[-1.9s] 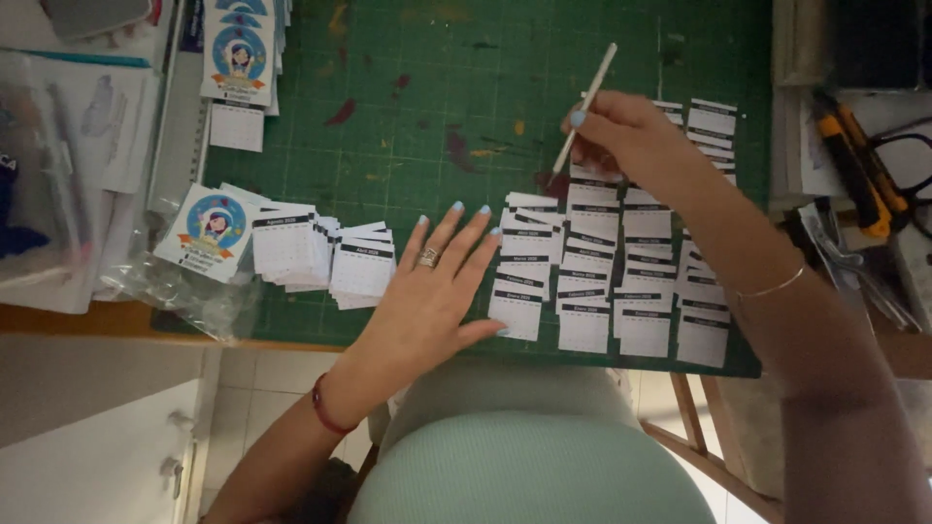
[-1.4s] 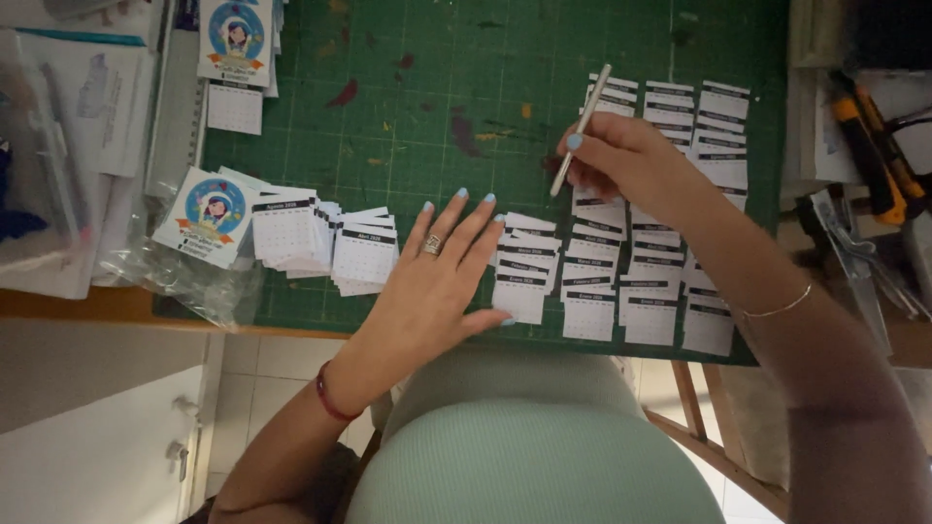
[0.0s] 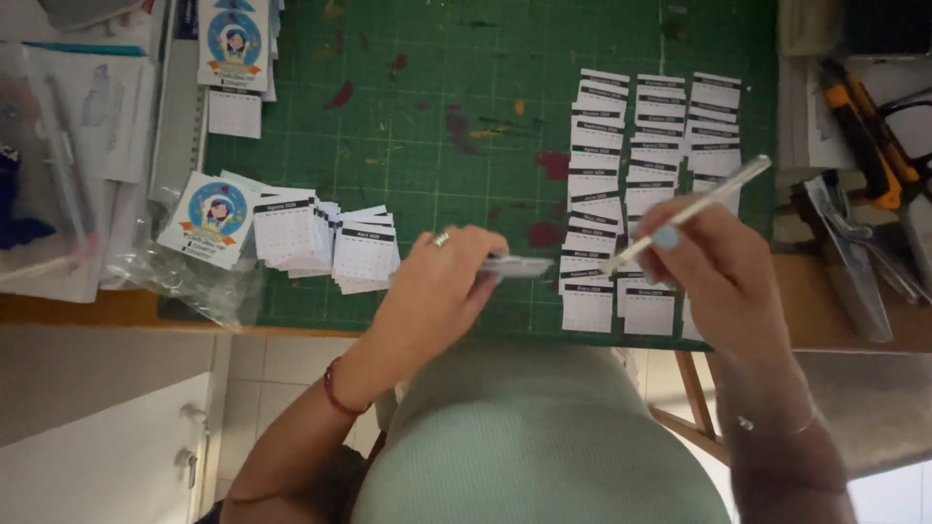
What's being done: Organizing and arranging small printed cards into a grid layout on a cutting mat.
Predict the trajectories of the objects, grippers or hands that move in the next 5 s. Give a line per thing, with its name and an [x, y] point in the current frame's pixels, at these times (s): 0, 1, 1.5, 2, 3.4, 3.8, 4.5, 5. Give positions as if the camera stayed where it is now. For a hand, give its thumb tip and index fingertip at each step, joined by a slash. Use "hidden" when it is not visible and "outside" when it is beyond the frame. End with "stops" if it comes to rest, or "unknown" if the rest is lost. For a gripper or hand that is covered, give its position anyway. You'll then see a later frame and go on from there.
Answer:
silver craft knife: [684, 215] [526, 301] [575, 313] [577, 294] [519, 207] [516, 215] [555, 90] outside
set of mini calendar cards: [513, 266] [504, 271] [502, 267] [502, 268] [506, 218] [506, 218] [520, 147] outside
left hand: [491, 281]/[502, 254] [485, 274]/[489, 254] [476, 274]/[498, 243] [477, 271]/[491, 250] [477, 231]/[483, 202] [487, 225]/[485, 216] [482, 151]/[483, 158] outside
right hand: [664, 237]/[634, 236] [521, 318]/[499, 324] [558, 333]/[559, 333] [568, 316]/[560, 320] [538, 222]/[537, 219] [540, 228]/[537, 221] [562, 121]/[566, 134] outside

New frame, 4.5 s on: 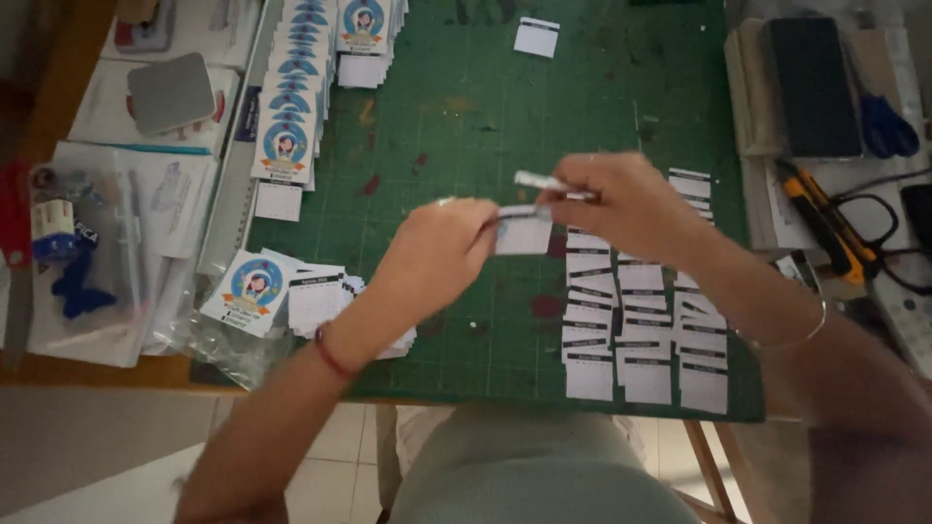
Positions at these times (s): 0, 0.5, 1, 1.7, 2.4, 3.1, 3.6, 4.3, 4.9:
silver craft knife: [550, 185] outside outside outside outside outside outside [650, 74] [634, 114]
set of mini calendar cards: [523, 230] [596, 26] [595, 23] [583, 16] outside outside outside hidden hidden
left hand: [490, 233]/[491, 238] [494, 87]/[482, 86] [507, 70]/outside [508, 67]/outside [509, 73]/[517, 12] [510, 71]/[519, 11] [511, 71]/[516, 10] [551, 115]/[563, 44] [554, 288]/[560, 238]
right hand: [558, 209]/[562, 219] [628, 6]/[628, 9] [620, 13]/outside outside/[610, 10] outside outside outside [654, 44]/[663, 68] [642, 80]/[638, 103]

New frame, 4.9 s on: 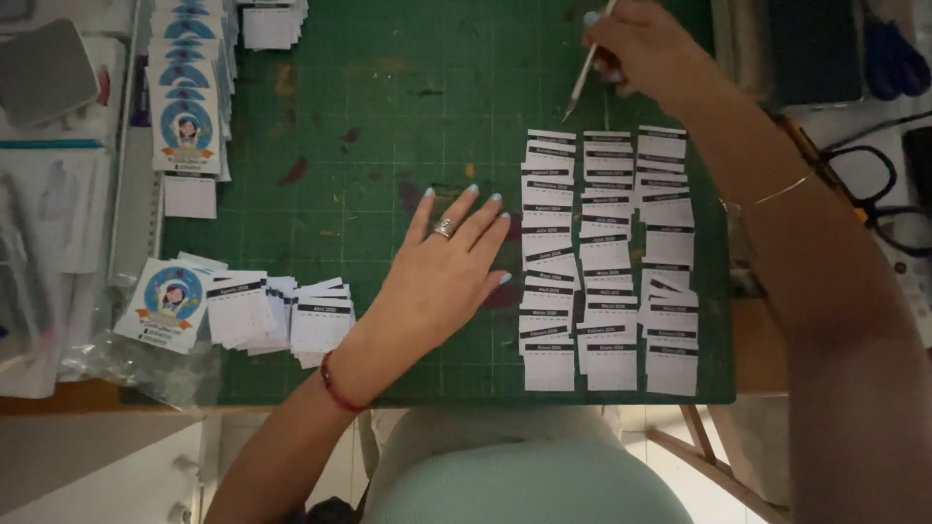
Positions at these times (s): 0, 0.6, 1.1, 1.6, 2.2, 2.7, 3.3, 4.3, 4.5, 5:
silver craft knife: [585, 65] [577, 80] [575, 94] [577, 104] [571, 144] [574, 165] [576, 187] [568, 229] [570, 237] [592, 239]
set of mini calendar cards: [549, 262] [549, 262] [550, 276] [550, 281] [551, 293] [553, 301] [553, 312] [553, 324] stops
left hand: [500, 273]/[504, 219] [509, 272]/[526, 225] [521, 196]/[528, 148] [527, 179]/[539, 175] [527, 206]/[538, 205] [532, 242]/[536, 215] [533, 282]/[529, 185] [541, 356]/[515, 258] [538, 348]/[512, 249] [530, 338]/[531, 249]
right hand: [592, 24]/[590, 52] [575, 44]/[576, 71] [569, 75]/[570, 99] [564, 100]/[569, 121] [558, 146]/[566, 167] [562, 169]/[563, 189] [563, 189]/[568, 214] [556, 232]/[560, 254] [555, 239]/[560, 259] [588, 234]/[572, 258]

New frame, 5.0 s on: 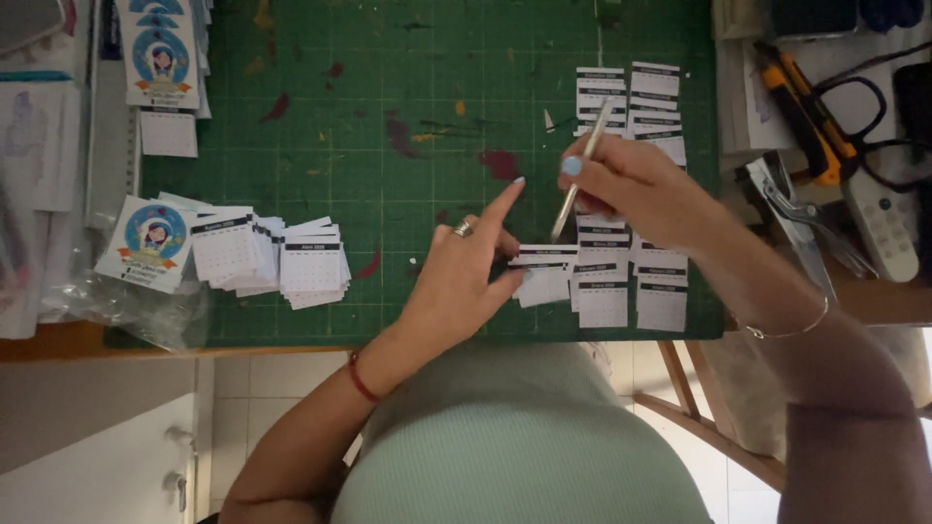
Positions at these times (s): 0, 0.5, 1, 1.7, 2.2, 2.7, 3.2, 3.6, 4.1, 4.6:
silver craft knife: [581, 170] [632, 228] [558, 229] [532, 238] [489, 252] [522, 227] [520, 231] [513, 204] [521, 52] [511, 57]
set of mini calendar cards: [543, 272] [511, 214] [499, 215] [491, 222] [488, 223] [490, 230] [495, 237] [493, 213] [499, 80] [497, 77]
left hand: [519, 277]/[519, 184] [483, 223]/[503, 188] [483, 236]/[494, 201] [471, 252]/[470, 228] [465, 253]/[467, 230] [467, 254]/[470, 236] [470, 252]/[476, 239] [468, 230]/[467, 217] [468, 86]/[483, 73] [472, 88]/[478, 90]
right hand: [578, 165]/[562, 193] [621, 221]/[585, 234] [549, 251]/[530, 249] [525, 260]/[510, 263] [506, 267]/[489, 223] [536, 253]/[523, 199] [529, 249]/[516, 222] [525, 209]/[520, 198] [528, 74]/[537, 67] [530, 72]/[527, 65]

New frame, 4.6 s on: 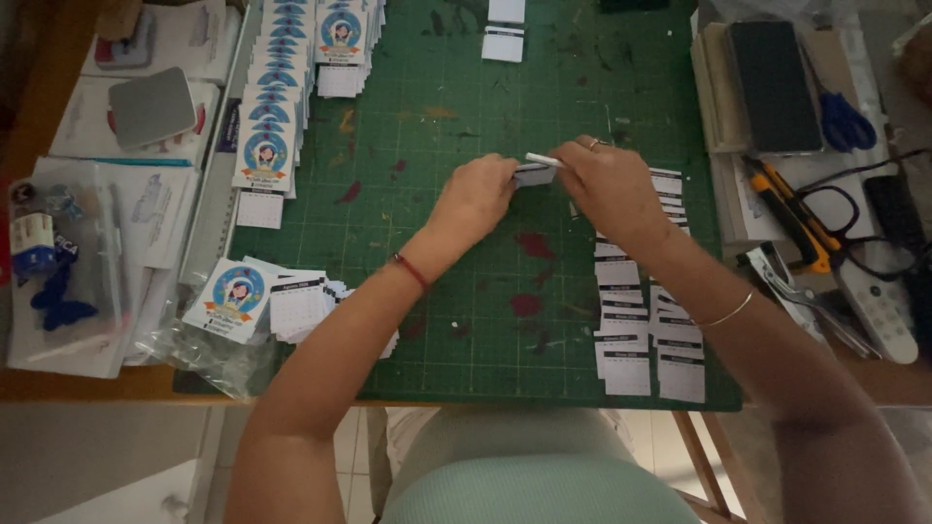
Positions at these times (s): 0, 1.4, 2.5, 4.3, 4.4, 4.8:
silver craft knife: [546, 160] outside hidden hidden hidden [745, 122]
set of mini calendar cards: [533, 175] [545, 6] [555, 15] [555, 15] [555, 15] hidden
left hand: [512, 182]/[515, 183] [459, 377]/[479, 349] [456, 398]/[484, 362] [498, 423]/[527, 395] [513, 423]/[543, 398] [580, 394]/[594, 364]
right hand: [562, 172]/[559, 167] outside [601, 12]/outside unknown

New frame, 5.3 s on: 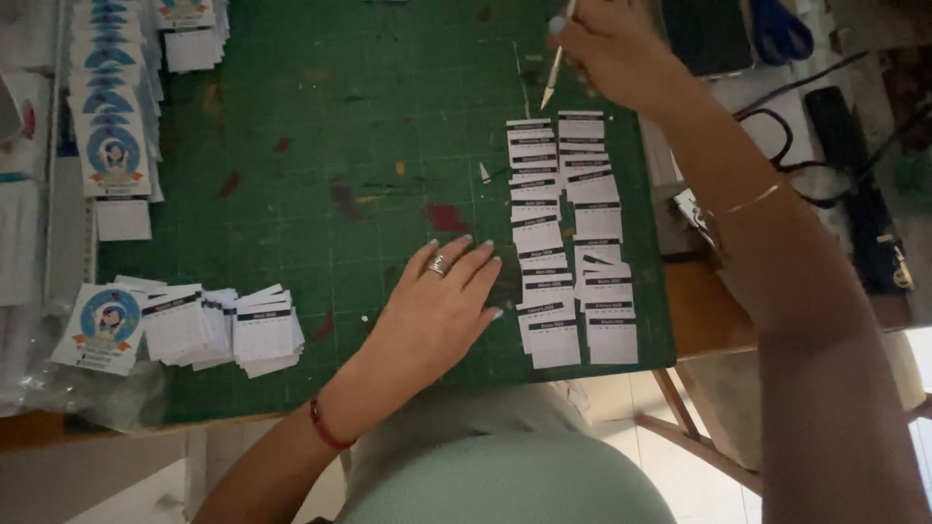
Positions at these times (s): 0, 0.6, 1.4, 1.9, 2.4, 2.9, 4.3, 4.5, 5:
silver craft knife: [558, 55] [546, 61] [540, 73] [542, 83] [544, 92] [543, 112] [581, 141] [625, 152] [620, 303]
set of mini calendar cards: [540, 243] [540, 243] [540, 243] [545, 255] [545, 258] [545, 267] [548, 279] stops
left hand: [491, 312]/[499, 264] [497, 327]/[502, 274] [500, 325]/[496, 253] [504, 286]/[495, 211] [522, 162]/[508, 98] [513, 187]/[516, 130] [519, 218]/[540, 202] stops
right hand: [559, 32]/[566, 58] [544, 35]/[549, 52] [537, 59]/[538, 78] [537, 89]/[554, 105] [538, 108]/[544, 124] [539, 137]/[553, 152] [574, 169]/[575, 177] [605, 184]/[596, 189] [601, 305]/[592, 290]

